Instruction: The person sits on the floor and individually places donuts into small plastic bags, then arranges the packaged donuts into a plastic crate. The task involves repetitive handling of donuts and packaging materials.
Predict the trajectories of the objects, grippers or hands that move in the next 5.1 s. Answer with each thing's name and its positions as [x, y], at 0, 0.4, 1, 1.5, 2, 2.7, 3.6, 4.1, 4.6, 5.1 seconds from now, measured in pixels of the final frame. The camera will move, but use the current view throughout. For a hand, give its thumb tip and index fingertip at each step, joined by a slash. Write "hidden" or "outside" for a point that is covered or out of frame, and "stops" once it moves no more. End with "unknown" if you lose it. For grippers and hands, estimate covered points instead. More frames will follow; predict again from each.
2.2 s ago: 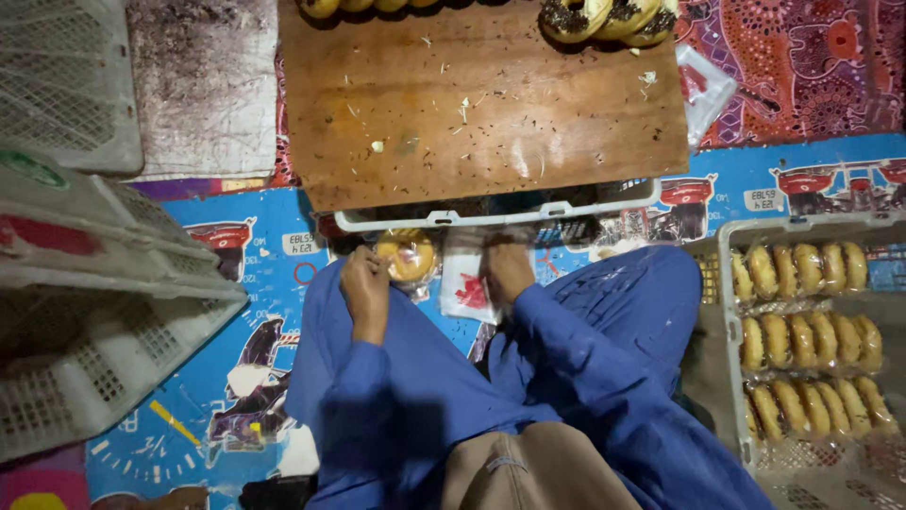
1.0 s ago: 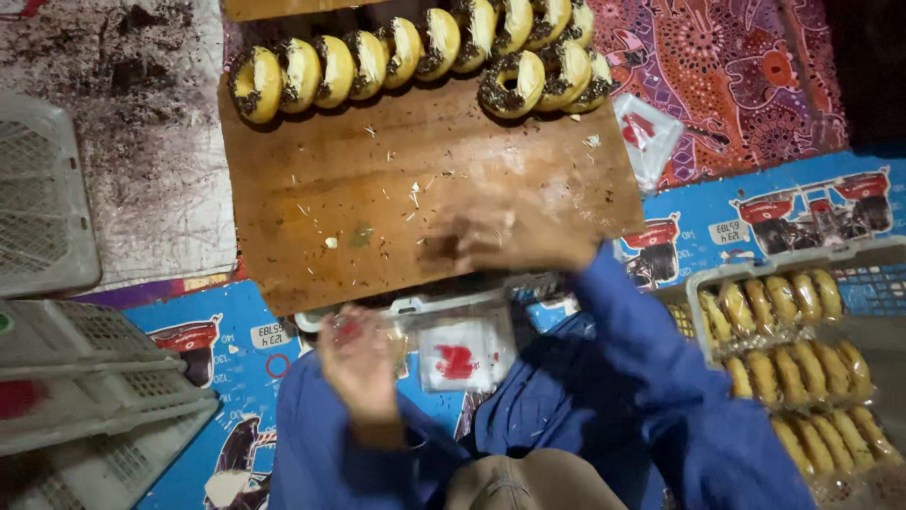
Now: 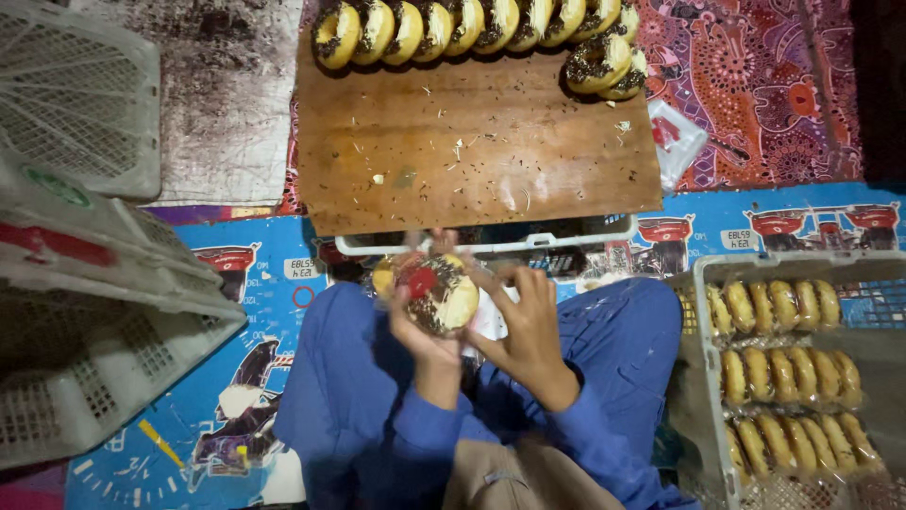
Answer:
chocolate and cheese donut: [442, 295] [479, 322] [514, 341] [443, 388] [393, 366] [400, 284] [634, 409] hidden hidden hidden
stack of bagged donuts: [386, 278] [386, 278] [386, 278] [386, 278] [386, 278] [401, 285] [654, 443] [843, 507] [743, 489] [755, 489]
clear bag with red logo: [432, 289] [474, 321] [513, 339] [443, 390] [393, 366] [400, 285] [631, 403] hidden hidden hidden
left hand: [407, 289]/[416, 230] [463, 325]/[462, 293] [500, 387]/[490, 382] [390, 338]/[399, 330] [359, 375]/[355, 381] [401, 281]/[387, 286] [606, 492]/[637, 411] [694, 451]/[689, 365] [568, 366]/[566, 335] [488, 330]/[478, 312]
right hand: [456, 326]/[470, 264] [503, 338]/[505, 321] [523, 394]/[513, 381] [533, 355]/[517, 304] [422, 369]/[436, 375] [417, 297]/[422, 306] [598, 469]/[658, 402] [770, 503]/[810, 484] [695, 498]/[745, 476] [690, 418]/[698, 394]

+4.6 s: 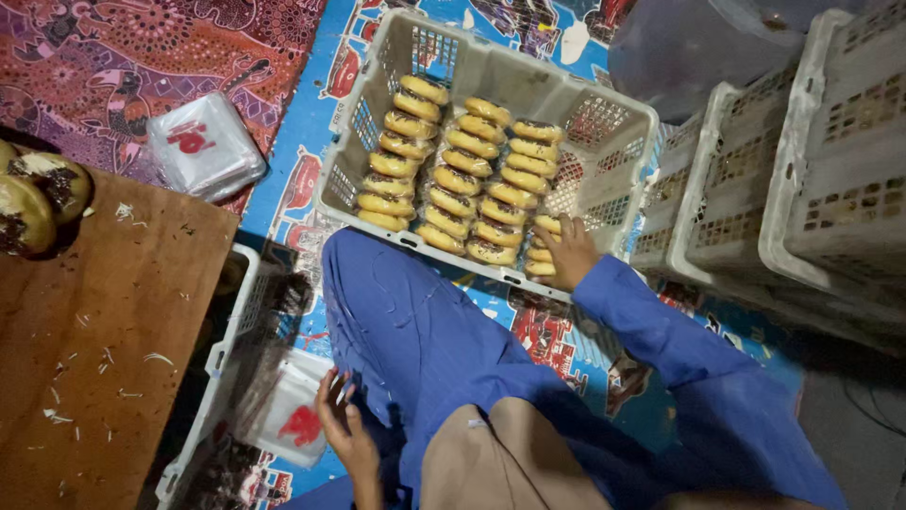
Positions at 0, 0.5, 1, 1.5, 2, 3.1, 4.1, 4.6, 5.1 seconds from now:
chocolate and cheese donut: [20, 217] [20, 217] [20, 217] [20, 217] [20, 217] outside outside outside outside
clear bag with red logo: [297, 417] [297, 417] [284, 429] [277, 436] outside outside outside outside outside
left hand: [347, 400]/[326, 373] [305, 428]/[283, 428] [284, 434]/[245, 450] [271, 419]/[279, 402] outside/[136, 490] outside outside outside outside
right hand: [540, 284]/[539, 233] [429, 325]/[414, 300] [281, 409]/[277, 408] [287, 448]/[265, 449] outside outside outside outside outside

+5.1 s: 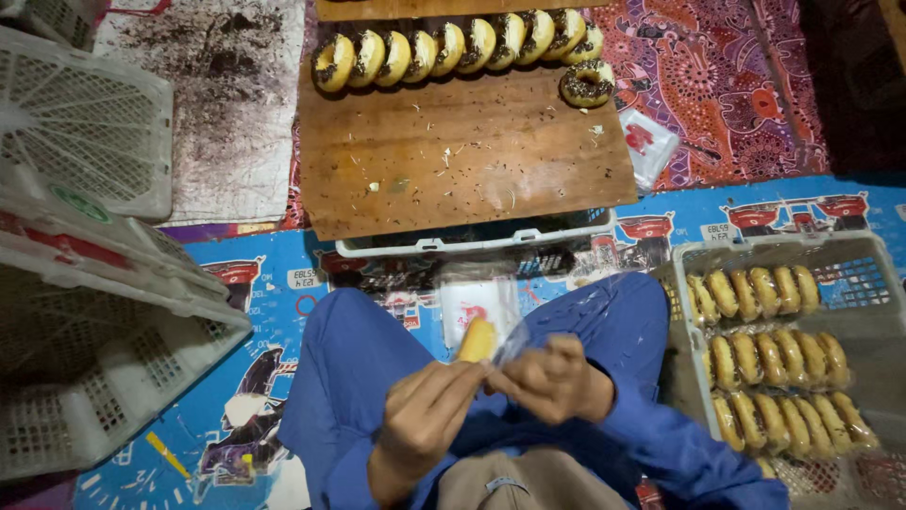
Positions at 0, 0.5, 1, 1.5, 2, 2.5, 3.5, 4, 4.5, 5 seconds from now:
chocolate and cheese donut: [477, 344] [430, 382] [388, 362] [413, 287] [422, 282] [412, 290] stops
chocolate and cheese donut: [586, 84] [586, 84] [586, 84] [586, 84] [586, 84] [586, 84] [586, 84] [586, 84] [577, 118] [477, 284]
clear bag with red logo: [483, 343] [429, 390] [388, 363] [412, 287] [422, 282] [412, 290] stops
clear bag with red logo: hidden hidden [479, 312] [479, 312] [477, 312] [476, 318] [500, 321] [374, 289] [367, 258] [431, 273]
left hand: [472, 391]/[473, 372] [392, 337]/[388, 340] [362, 371]/[357, 373] [403, 295]/[391, 280] [445, 298]/[430, 279] [464, 307]/[451, 295] [460, 331]/[462, 281] [342, 288]/[346, 276] [327, 263]/[349, 244] [386, 281]/[413, 235]
right hand: [511, 370]/[507, 363] [455, 359]/[461, 352] [425, 357]/[442, 360] [471, 300]/[475, 290] [480, 291]/[479, 281] [482, 310]/[486, 299] [491, 368]/[471, 322] [649, 121]/[664, 105] [577, 154]/[596, 107] [469, 322]/[507, 267]

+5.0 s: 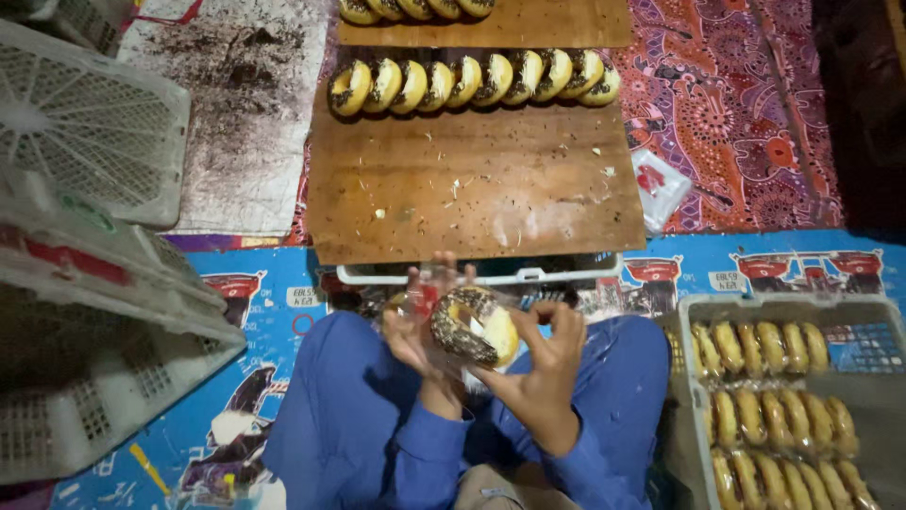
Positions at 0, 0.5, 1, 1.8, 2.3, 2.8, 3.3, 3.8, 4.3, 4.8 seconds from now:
chocolate and cheese donut: [474, 327] [433, 334] [485, 452] [346, 418] [365, 376] [411, 314] [403, 309] stops
chocolate and cheese donut: [350, 88] [350, 88] [350, 88] [350, 88] [350, 88] [350, 88] [350, 88] [350, 88] [357, 89] [370, 266]
clear bag with red logo: [430, 309] [429, 332] [485, 460] [345, 419] [365, 376] [411, 314] [403, 309] stops
clear bag with red logo: [478, 344] [478, 344] [478, 344] [478, 344] [478, 344] [467, 348] [471, 341] [421, 263] [292, 328] [294, 290]
left hand: [386, 310]/[416, 266] [430, 343]/[439, 288] [480, 401]/[471, 394] [323, 419]/[323, 425] [335, 397]/[331, 403] [404, 321]/[388, 325] [470, 334]/[457, 315] [359, 303]/[371, 251] [250, 339]/[267, 322] [259, 302]/[284, 267]
right hand: [465, 361]/[507, 309] [478, 374]/[479, 340] [511, 403]/[503, 376] [547, 364]/[528, 332] [402, 366]/[412, 378] [488, 329]/[491, 317] [491, 356]/[493, 349] [420, 319]/[395, 267] [357, 113]/[371, 52] [377, 304]/[385, 238]

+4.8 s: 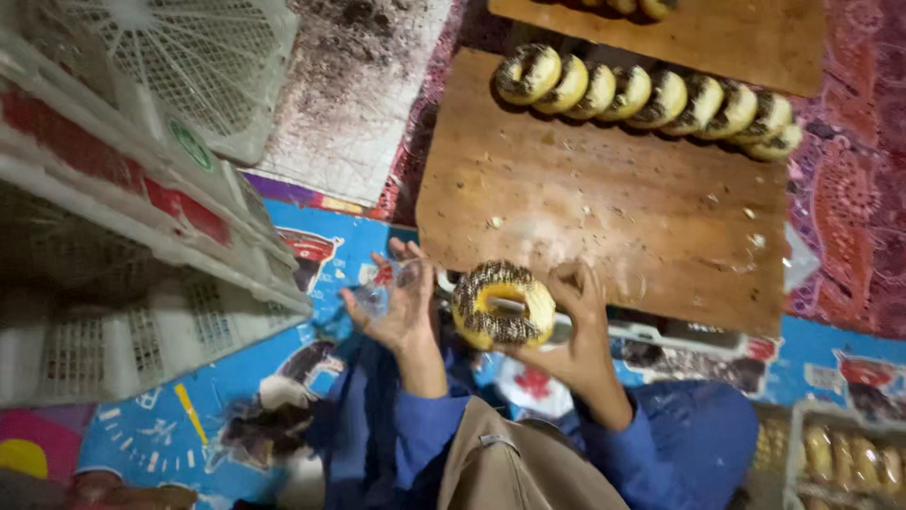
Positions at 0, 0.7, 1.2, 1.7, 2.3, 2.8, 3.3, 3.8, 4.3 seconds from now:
chocolate and cheese donut: [503, 306] [575, 410] [589, 436] outside outside [456, 411] [477, 327] stops
clear bag with red logo: [385, 288] [543, 358] [569, 408] outside outside [454, 408] [477, 326] stops
clear bag with red logo: [534, 382] [534, 382] [534, 382] [534, 382] [534, 382] [534, 382] [532, 371] [548, 370] [518, 346]
left hand: [342, 289]/[374, 255] [542, 370]/[547, 319] [567, 436]/[565, 359] outside outside [416, 405]/[408, 408] [452, 333]/[442, 333] [543, 375]/[535, 349] [470, 326]/[486, 295]
right hand: [500, 349]/[525, 276] [542, 442]/[605, 380] [631, 469]/[638, 447] outside/[669, 493] [632, 399]/[633, 368] [489, 383]/[498, 399] [545, 361]/[564, 343] [550, 395]/[548, 387] [507, 401]/[490, 339]

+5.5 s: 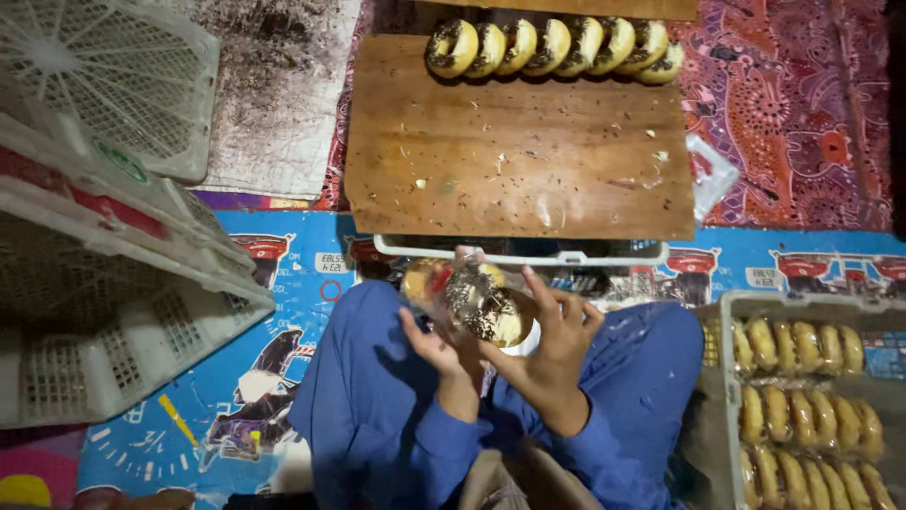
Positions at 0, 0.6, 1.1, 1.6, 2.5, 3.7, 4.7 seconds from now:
chocolate and cheese donut: [490, 315] [483, 330] [526, 390] [569, 374] [410, 332] [493, 315] hidden
stack of bagged donuts: [422, 285] [422, 285] [422, 285] [422, 285] [422, 285] [483, 326] outside
clear bag with red logo: [453, 289] [481, 334] [540, 400] [601, 395] [415, 334] [505, 310] hidden
left hand: [394, 309]/[436, 265] [458, 330]/[468, 264] [465, 344]/[474, 316] [529, 406]/[521, 399] [372, 338]/[367, 342] [484, 329]/[469, 288] [654, 435]/[654, 373]
right hand: [481, 344]/[533, 273] [478, 357]/[538, 288] [529, 408]/[501, 360] [543, 421]/[536, 406] [445, 322]/[456, 324] [479, 355]/[509, 306] outside

